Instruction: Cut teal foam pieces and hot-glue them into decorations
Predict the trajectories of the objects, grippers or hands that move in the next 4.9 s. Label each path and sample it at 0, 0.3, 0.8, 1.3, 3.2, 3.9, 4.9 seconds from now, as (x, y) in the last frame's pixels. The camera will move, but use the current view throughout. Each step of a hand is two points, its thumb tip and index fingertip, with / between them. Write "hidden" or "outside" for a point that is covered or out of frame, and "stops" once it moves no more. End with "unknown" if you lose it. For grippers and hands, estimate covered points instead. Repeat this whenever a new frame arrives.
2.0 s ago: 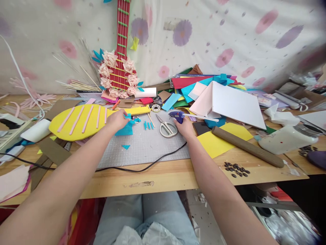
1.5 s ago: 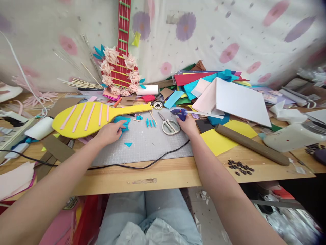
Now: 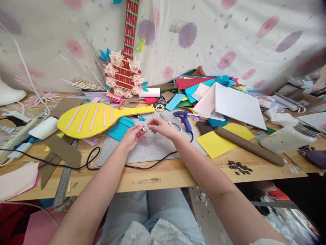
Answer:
teal foam sheet: (121, 129) (121, 129) (121, 129) (131, 127) (126, 121) (128, 122) (135, 127)
short pale wooden stick: (144, 128) (146, 131) (149, 132) (150, 130) hidden hidden (149, 125)
left hand: (143, 125)/(144, 126) (149, 131)/(147, 130) (146, 131)/(142, 128) (134, 132)/(134, 124) (121, 128)/(122, 119) (124, 129)/(123, 123) (128, 127)/(127, 119)
right hand: (147, 126)/(149, 126) (145, 131)/(144, 128) (148, 129)/(151, 129) (151, 127)/(152, 126) (147, 112)/(147, 109) unknown

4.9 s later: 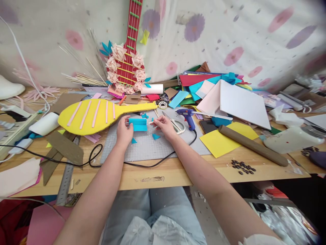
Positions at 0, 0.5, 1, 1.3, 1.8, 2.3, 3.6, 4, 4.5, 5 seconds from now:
blue hot glue gun: (187, 115) (187, 115) (187, 115) (191, 109) (161, 122) (160, 123) (161, 122) (162, 121) (160, 123) (159, 126)
short pale wooden stick: (151, 122) (146, 123) (132, 120) (134, 122) (139, 125) (140, 126) stops
left hand: (131, 124)/(129, 116) (148, 123)/(146, 124) (137, 120)/(135, 115) (141, 121)/(137, 120) (140, 121)/(138, 121) (142, 122)/(140, 122) (144, 123)/(142, 123) unknown
right hand: (153, 119)/(158, 122) (145, 121)/(150, 125) (186, 117)/(191, 119) (183, 111)/(185, 113) (158, 130)/(160, 130) (157, 130)/(159, 131) (158, 129)/(160, 130) (158, 127)/(163, 129) (157, 130)/(159, 131) (155, 135)/(158, 134)

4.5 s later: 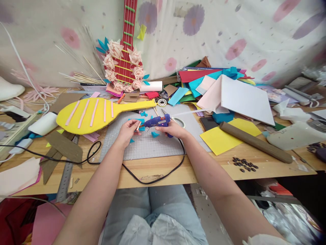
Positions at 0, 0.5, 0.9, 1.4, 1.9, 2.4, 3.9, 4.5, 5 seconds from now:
blue hot glue gun: (158, 121) (157, 124) (188, 107) (188, 112) stops
teal foam sheet: (141, 125) (141, 125) (141, 125) (141, 125) (141, 125) (140, 125) (143, 113) (146, 122) (146, 124)
short pale wooden stick: (139, 126) (139, 126) (132, 122) (135, 121) (140, 123) (137, 121) hidden (142, 122) (143, 125)
left hand: (142, 121)/(141, 122) (141, 121)/(140, 122) (133, 116)/(131, 117) (134, 117)/(133, 118) (140, 120)/(135, 121) (136, 118)/(133, 119) (146, 121)/(142, 119) (142, 122)/(141, 121) (140, 123)/(143, 123)
right hand: (155, 128)/(158, 129) (154, 133)/(157, 132) (180, 110)/(183, 112) (185, 122)/(193, 122) (141, 132)/(140, 112) (144, 128)/(148, 112) (151, 115)/(156, 109) (145, 128)/(140, 111) (146, 129)/(140, 115)

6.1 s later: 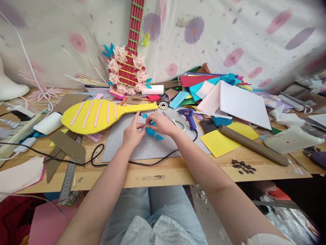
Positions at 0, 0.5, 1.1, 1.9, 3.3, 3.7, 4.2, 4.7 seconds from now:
teal foam sheet: (151, 131) (151, 130) (152, 130) (150, 130) (144, 113) (145, 113) (139, 115) (144, 116)
left hand: (145, 128)/(139, 112) (146, 128)/(140, 113) (146, 127)/(138, 111) (149, 130)/(150, 130) (143, 121)/(141, 121) stops
right hand: (148, 127)/(147, 124) (148, 124)/(148, 125) (150, 124)/(151, 118) (150, 127)/(150, 121) (147, 119)/(157, 110) (147, 119)/(157, 110) (139, 126)/(150, 114) (146, 124)/(151, 117)

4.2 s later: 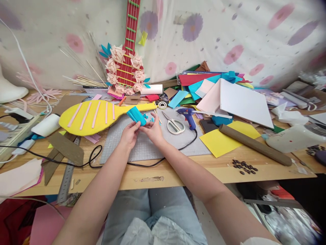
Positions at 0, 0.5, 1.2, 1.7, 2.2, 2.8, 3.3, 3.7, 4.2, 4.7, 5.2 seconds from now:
white-handled scissors: (173, 124) (173, 124) (171, 123) (166, 130) (158, 127) (158, 127) (156, 127) (158, 128) (158, 125) (168, 117) (171, 118)
teal foam sheet: (137, 116) (142, 117) (136, 119) (133, 120) (137, 122) (139, 122) (142, 122) (144, 124) stops
left hand: (142, 121)/(141, 121) (141, 122)/(138, 121) (140, 122)/(138, 123) (140, 121)/(137, 121) (143, 124)/(142, 123) (143, 125)/(143, 125) (147, 128)/(146, 127) (150, 132)/(147, 133) (149, 132)/(147, 132) (147, 127)/(145, 125) (148, 131)/(150, 129)
right hand: (137, 127)/(149, 114) (144, 125)/(150, 117) (175, 126)/(176, 123) (165, 135)/(169, 136) (158, 130)/(161, 136) (157, 133)/(162, 133) (153, 133)/(159, 134) (156, 134)/(161, 134) (156, 131)/(163, 131) (171, 120)/(172, 115) (148, 121)/(145, 117)

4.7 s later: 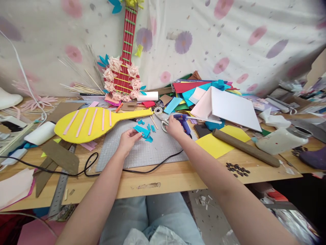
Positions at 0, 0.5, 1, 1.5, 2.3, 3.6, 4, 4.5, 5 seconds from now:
short pale wooden stick: hidden (146, 139) (146, 137) (144, 131) (145, 133) (143, 131) (142, 128) stops
left hand: (144, 133)/(142, 131) (145, 137)/(147, 135) (148, 139)/(149, 137) (148, 139)/(150, 136) (147, 133)/(148, 135) (146, 132)/(146, 131) (143, 130)/(143, 128) (146, 133)/(145, 127) (146, 133)/(140, 122)
right hand: (167, 126)/(168, 121) (145, 127)/(142, 123) (145, 133)/(145, 125) (144, 134)/(147, 127) (147, 135)/(144, 126) (144, 130)/(147, 124) stops

